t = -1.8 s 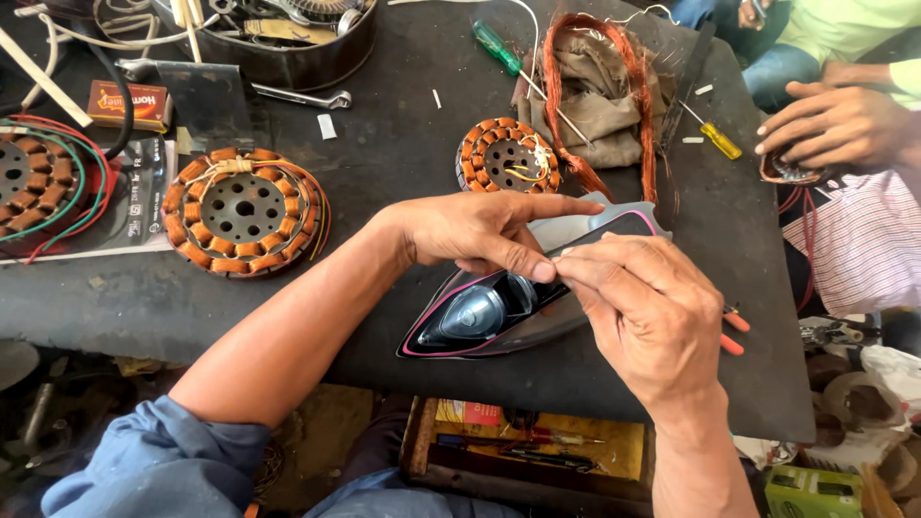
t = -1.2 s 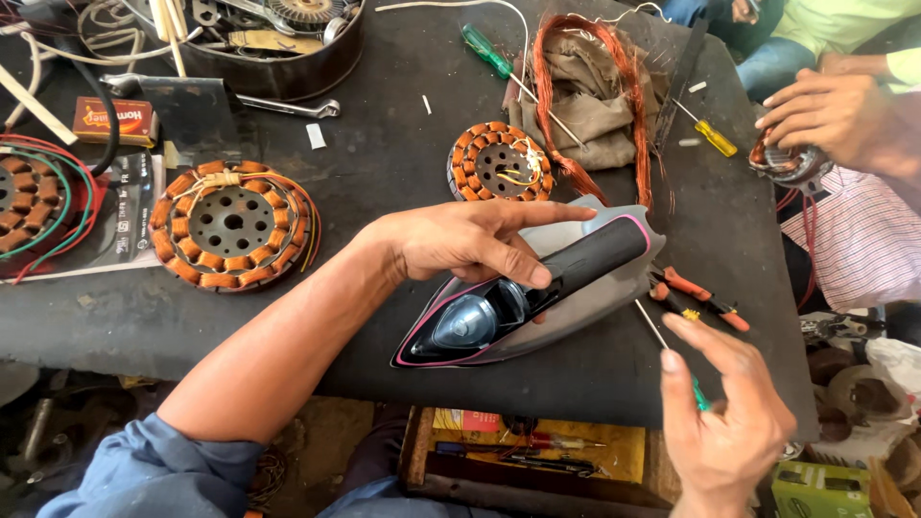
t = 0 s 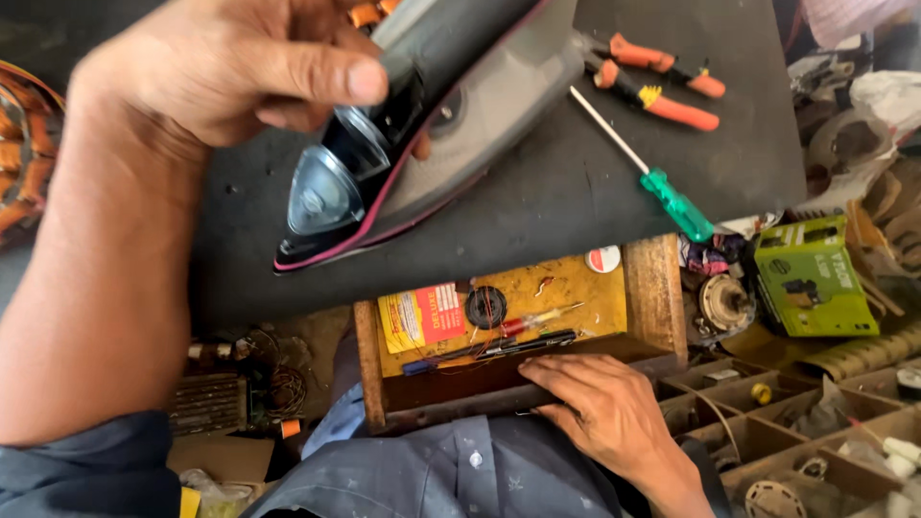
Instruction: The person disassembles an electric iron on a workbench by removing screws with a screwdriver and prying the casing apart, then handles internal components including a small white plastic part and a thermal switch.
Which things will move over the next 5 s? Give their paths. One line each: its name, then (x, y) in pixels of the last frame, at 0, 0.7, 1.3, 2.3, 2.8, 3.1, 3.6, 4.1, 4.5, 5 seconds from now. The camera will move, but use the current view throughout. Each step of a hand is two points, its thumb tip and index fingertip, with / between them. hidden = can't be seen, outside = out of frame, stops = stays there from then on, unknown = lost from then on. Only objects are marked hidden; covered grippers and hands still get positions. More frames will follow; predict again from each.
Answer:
grey and black electric iron with pink trim: (424, 108) (441, 108) (454, 98) (421, 105) (411, 104) (404, 106) (362, 132) (345, 145) stops
small grey plastic button: hidden hidden hidden hidden (595, 273) (596, 268) (403, 119) (336, 118) (332, 125) (343, 123)
left hand: (380, 80)/(405, 40) (365, 41)/(364, 40) (391, 33)/outside (372, 51)/outside (362, 57)/outside (378, 81)/outside (365, 99)/(451, 4) (369, 102)/(451, 13) stops
right hand: (535, 413)/(527, 365) (597, 362)/(600, 334) (568, 296)/(576, 258) (593, 259)/(596, 236) (597, 295)/(601, 255) (600, 284)/(596, 247) (448, 146)/(457, 89) (397, 134)/(382, 67) (398, 138)/(383, 76) (401, 148)/(395, 69)

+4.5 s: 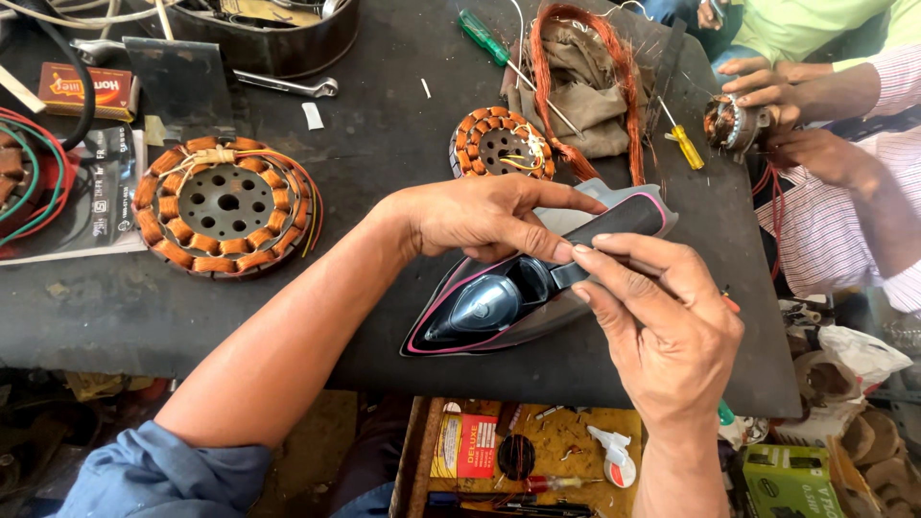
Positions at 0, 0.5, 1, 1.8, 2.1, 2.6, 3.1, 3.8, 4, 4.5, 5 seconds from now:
left hand: (570, 258)/(605, 213) (568, 258)/(606, 215) (568, 258)/(604, 214) (566, 255)/(607, 201) (565, 261)/(605, 198) (564, 261)/(603, 194) (568, 199)/(591, 182) (543, 135)/(555, 136) (536, 119)/(545, 120) (528, 114)/(538, 120) (525, 108)/(538, 114)
right hand: (574, 284)/(587, 249) (566, 289)/(595, 247) (560, 291)/(626, 225) (569, 285)/(593, 258) (569, 283)/(587, 263) (534, 310)/(573, 241) (534, 310)/(586, 224) (544, 306)/(557, 225) (589, 264)/(567, 207) (572, 265)/(558, 223) (570, 268)/(572, 222)

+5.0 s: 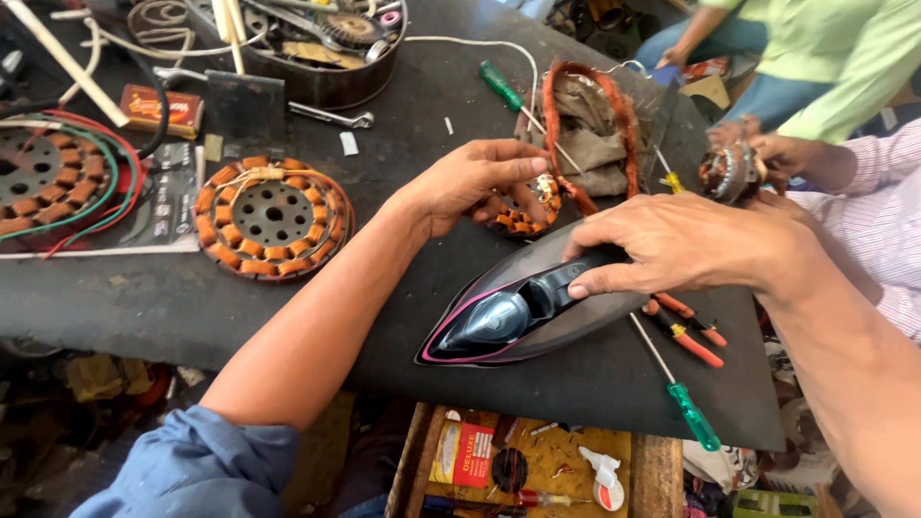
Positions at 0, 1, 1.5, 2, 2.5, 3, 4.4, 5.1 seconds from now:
grey and black electric iron with pink trim: (547, 295) (546, 297) (547, 300) (545, 302) (546, 299) (548, 300) (564, 302) (559, 298)
left hand: (540, 157)/(550, 162) (539, 158)/(547, 162) (538, 159)/(544, 163) (539, 157)/(548, 161) (541, 158)/(546, 161) (541, 156)/(546, 161) (523, 319)/(606, 233) (524, 291)/(593, 233)
right hand: (575, 296)/(577, 257) (579, 297)/(570, 257) (563, 285)/(575, 278) (561, 287)/(573, 271) (574, 308)/(574, 262) (580, 299)/(564, 266) (601, 489)/(609, 458) (582, 466)/(595, 430)

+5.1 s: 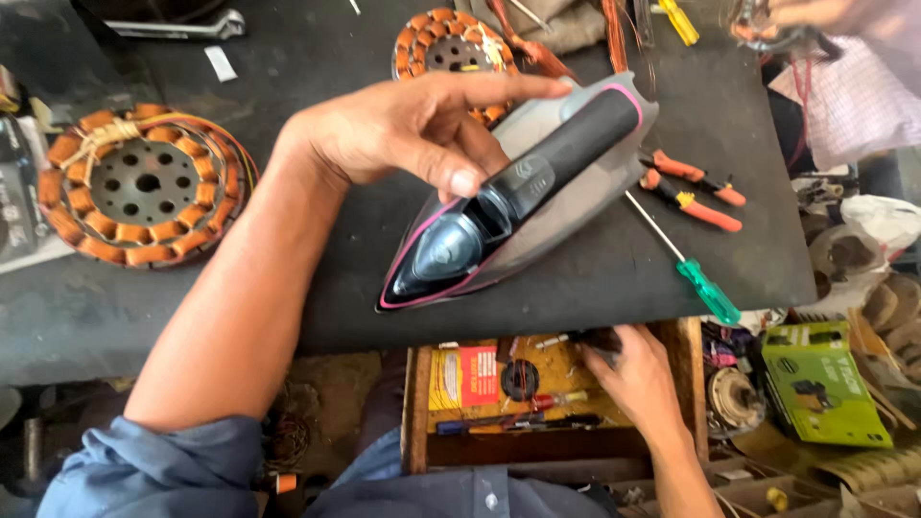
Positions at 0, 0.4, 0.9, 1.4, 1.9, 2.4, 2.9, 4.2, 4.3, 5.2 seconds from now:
grey and black electric iron with pink trim: (518, 194) (526, 189) (536, 175) (527, 171) (514, 182) (507, 195) (520, 190) (490, 175) (490, 176) (517, 211)
black steam knob with white pin: (597, 340) (605, 364) (597, 391) (596, 407) (607, 397) (619, 299) (622, 292) (479, 275) (475, 278) (480, 315)
left hand: (464, 197)/(559, 89) (477, 192)/(563, 99) (489, 239)/(572, 114) (486, 254)/(563, 68) (479, 269)/(558, 65) (476, 286)/(518, 81) (484, 331)/(396, 137) (491, 305)/(431, 213) (486, 308)/(446, 219) (483, 312)/(379, 232)
right hand: (586, 348)/(596, 312) (602, 375)/(606, 344) (607, 405)/(594, 375) (595, 422)/(585, 399) (593, 416)/(592, 394) (594, 312)/(630, 266) (592, 305)/(648, 247) (516, 279)/(491, 254) (514, 277)/(471, 243) (489, 340)/(437, 290)

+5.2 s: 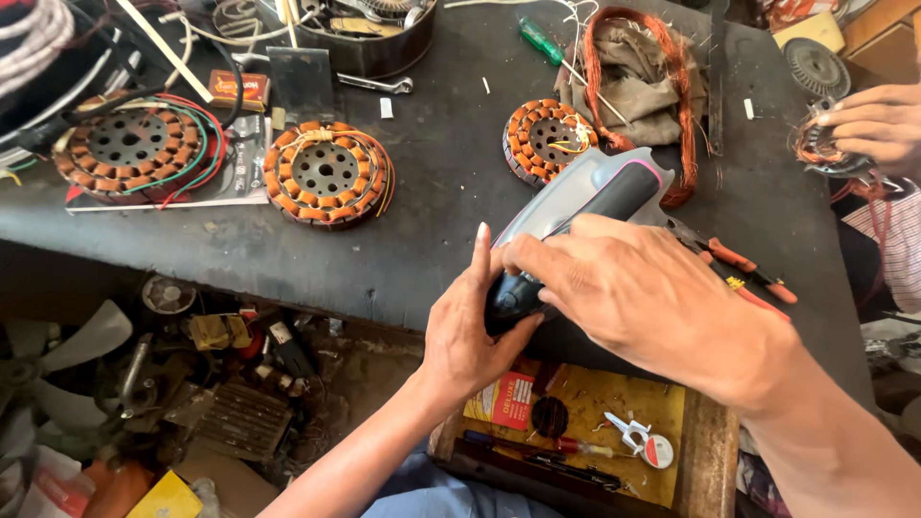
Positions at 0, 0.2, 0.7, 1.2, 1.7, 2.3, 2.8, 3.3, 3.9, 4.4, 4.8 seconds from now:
black steam knob with white pin: (535, 281) (541, 282) (552, 273) (542, 270) (541, 266) (542, 267) (543, 267) (546, 270) stops
left hand: (536, 318)/(479, 228) (538, 317)/(477, 227) (538, 318)/(477, 223) (539, 317)/(478, 220) (537, 315)/(467, 212) (543, 274)/(496, 173) (538, 276)/(493, 175) (541, 276)/(496, 175) (542, 279)/(495, 177) (548, 295)/(497, 177) (553, 297)/(496, 177)
right hand: (539, 303)/(512, 255) (560, 298)/(531, 261) (570, 306)/(538, 244) (558, 301)/(519, 239) (561, 293)/(521, 235) (577, 297)/(528, 230) (570, 301)/(526, 239) (573, 303)/(528, 243) stops

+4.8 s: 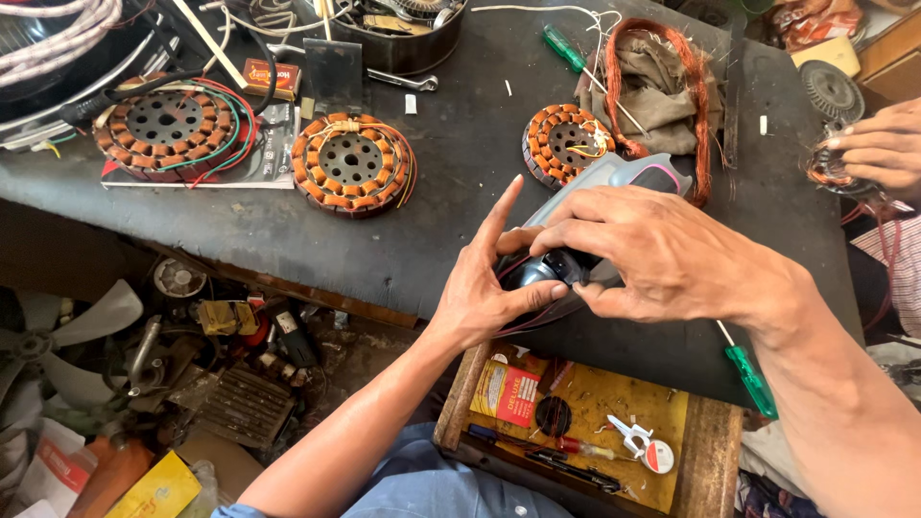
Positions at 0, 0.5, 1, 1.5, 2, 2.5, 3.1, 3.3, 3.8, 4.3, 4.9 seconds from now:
grey and black electric iron with pink trim: (583, 245) (582, 245) (583, 244) (582, 245) (578, 245) (572, 239) (586, 249) (582, 250) (581, 250) (589, 239) (603, 220)
black steam knob with white pin: (566, 266) (566, 267) (571, 273) (569, 277) (567, 268) (591, 256) (604, 232) (600, 237) (604, 235) (592, 242) (596, 237)
left hand: (564, 296)/(514, 177) (564, 294)/(515, 176) (565, 295)/(514, 177) (564, 296)/(512, 175) (563, 295)/(514, 175) (560, 290)/(502, 172) (568, 266)/(539, 170) (574, 267)/(541, 171) (566, 269)/(547, 180) (552, 270)/(540, 183) (547, 271)/(532, 183)
right hand: (586, 297)/(539, 244) (593, 294)/(536, 245) (581, 299)/(536, 259) (581, 301)/(544, 263) (576, 291)/(551, 259) (592, 283)/(570, 246) (572, 237)/(576, 195) (609, 236)/(561, 184) (589, 244)/(569, 208) (591, 264)/(571, 210) (580, 267)/(577, 224)

